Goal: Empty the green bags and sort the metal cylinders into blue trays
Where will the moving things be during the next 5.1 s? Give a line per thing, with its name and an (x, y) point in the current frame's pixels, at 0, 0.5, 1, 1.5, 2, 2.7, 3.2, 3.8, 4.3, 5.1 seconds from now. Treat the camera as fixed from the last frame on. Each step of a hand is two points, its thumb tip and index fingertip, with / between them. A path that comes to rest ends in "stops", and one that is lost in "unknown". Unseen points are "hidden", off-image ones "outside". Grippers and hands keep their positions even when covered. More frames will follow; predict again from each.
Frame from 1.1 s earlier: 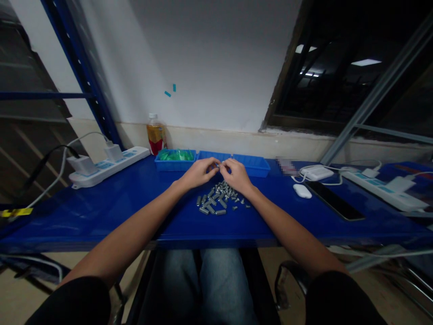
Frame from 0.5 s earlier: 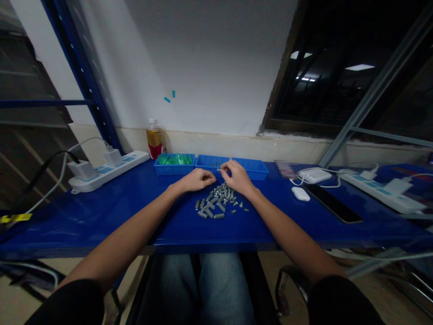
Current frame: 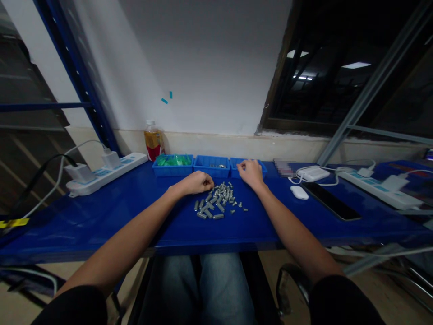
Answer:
small metal cylinder: hidden (212, 174) (216, 171) (216, 171) (217, 170) (241, 163) hidden hidden hidden hidden
small metal cylinder: hidden hidden hidden hidden hidden hidden (221, 167) (226, 165) (240, 166) hidden
left hand: (210, 187)/(212, 190) (212, 175)/(212, 178) (216, 173)/(216, 174) (216, 172)/(216, 176) (216, 170)/(215, 174) (214, 190)/(216, 189) (217, 170)/(215, 175) (218, 187)/(210, 189) (205, 188)/(208, 188) (213, 173)/(214, 179)
right hand: (239, 165)/(241, 169) (213, 177)/(214, 176) (217, 170)/(218, 174) (218, 171)/(217, 173) (217, 173)/(216, 170) (239, 161)/(241, 166) (224, 169)/(224, 168) (227, 164)/(227, 170) (239, 166)/(239, 169) (215, 176)/(214, 175)

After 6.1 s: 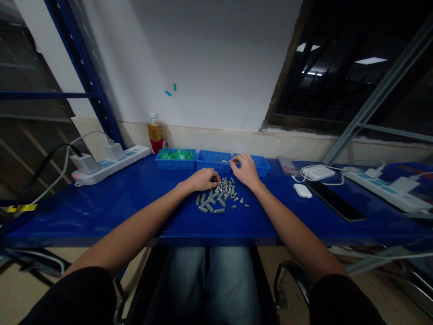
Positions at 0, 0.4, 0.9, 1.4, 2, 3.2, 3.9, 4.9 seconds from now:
small metal cylinder: (219, 182) (219, 170) (224, 164) (243, 162) hidden hidden hidden hidden
small metal cylinder: hidden hidden hidden hidden (220, 168) (219, 168) (243, 162) hidden
left hand: (218, 185)/(220, 183) (220, 170)/(215, 176) (220, 169)/(221, 175) (217, 182)/(219, 180) (219, 169)/(220, 174) (219, 171)/(220, 163) (223, 180)/(226, 180) (221, 173)/(217, 163)
right hand: (231, 162)/(230, 163) (220, 174)/(218, 170) (224, 166)/(228, 172) (243, 162)/(242, 164) (222, 172)/(219, 170) (221, 173)/(217, 171) (242, 161)/(243, 164) (224, 174)/(220, 173)

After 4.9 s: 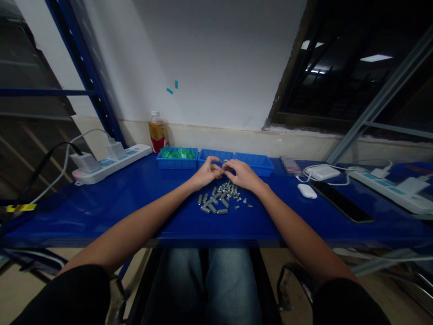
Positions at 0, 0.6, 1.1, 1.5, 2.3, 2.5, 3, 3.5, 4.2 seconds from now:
small metal cylinder: (223, 169) (225, 167) (232, 161) (249, 159) hidden hidden hidden hidden hidden
small metal cylinder: hidden hidden hidden hidden hidden (228, 182) (226, 166) (251, 158) hidden
left hand: (223, 172)/(220, 162) (227, 173)/(224, 167) (228, 168)/(228, 173) (225, 182)/(233, 183) (229, 178)/(230, 176) (229, 184)/(231, 184) (227, 164)/(225, 169) (221, 181)/(224, 181) (219, 180)/(218, 177)
right hand: (226, 173)/(222, 172) (226, 166)/(228, 174) (233, 162)/(233, 165) (247, 158)/(247, 161) (238, 159)/(238, 163) (247, 160)/(249, 164) (226, 170)/(224, 167) (253, 160)/(248, 158) (232, 163)/(231, 164)

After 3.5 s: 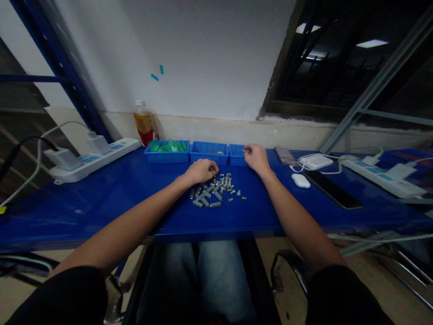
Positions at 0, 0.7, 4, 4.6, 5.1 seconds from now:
small metal cylinder: hidden hidden hidden (211, 161) (226, 152)
left hand: (214, 174)/(217, 174) (212, 173)/(210, 170) (207, 178)/(210, 176) (211, 166)/(212, 170) (215, 167)/(220, 165)
right hand: (247, 151)/(242, 149) (225, 155)/(224, 156) (213, 172)/(208, 174) (216, 164)/(209, 162) (226, 155)/(225, 157)

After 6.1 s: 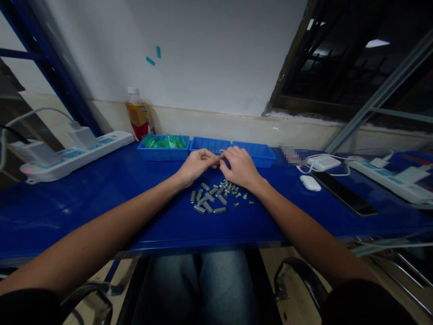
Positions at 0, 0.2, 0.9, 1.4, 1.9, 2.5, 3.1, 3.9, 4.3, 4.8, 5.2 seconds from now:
small metal cylinder: (220, 159) (237, 151) hidden hidden hidden hidden hidden hidden hidden hidden hidden
left hand: (222, 158)/(217, 161) (225, 175)/(221, 176) (220, 170)/(218, 173) (222, 176)/(219, 177) (212, 171)/(214, 174) (223, 169)/(220, 171) (217, 182)/(218, 181) (219, 179)/(225, 178) (213, 177)/(212, 177) (213, 174)/(218, 172) (213, 173)/(215, 172)
right hand: (221, 161)/(221, 162) (238, 150)/(237, 152) (225, 157)/(225, 156) (234, 149)/(235, 155) (223, 156)/(227, 158) (227, 156)/(227, 158) (231, 156)/(231, 156) (240, 150)/(244, 152) (220, 169)/(222, 169) (220, 171)/(220, 172) (220, 168)/(218, 171)

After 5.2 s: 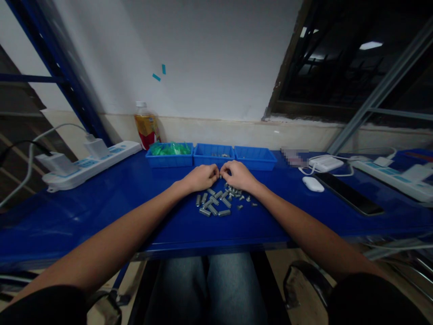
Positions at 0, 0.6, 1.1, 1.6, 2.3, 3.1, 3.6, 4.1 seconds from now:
small metal cylinder: (220, 173) (224, 167) (234, 159) hidden hidden hidden hidden hidden
small metal cylinder: hidden hidden hidden (223, 169) (244, 150) hidden hidden hidden
small metal cylinder: hidden hidden hidden hidden hidden (226, 168) (224, 164) (247, 151)
left hand: (217, 177)/(219, 176) (224, 173)/(222, 177) (229, 176)/(232, 172) (223, 171)/(221, 170) (230, 182)/(239, 184) (228, 173)/(230, 167) (225, 166)/(223, 162) (231, 185)/(238, 185)
right hand: (223, 172)/(221, 175) (226, 168)/(225, 166) (238, 162)/(234, 158) (233, 161)/(233, 159) (244, 151)/(247, 155) (236, 158)/(236, 158) (226, 168)/(225, 164) (246, 151)/(250, 153)

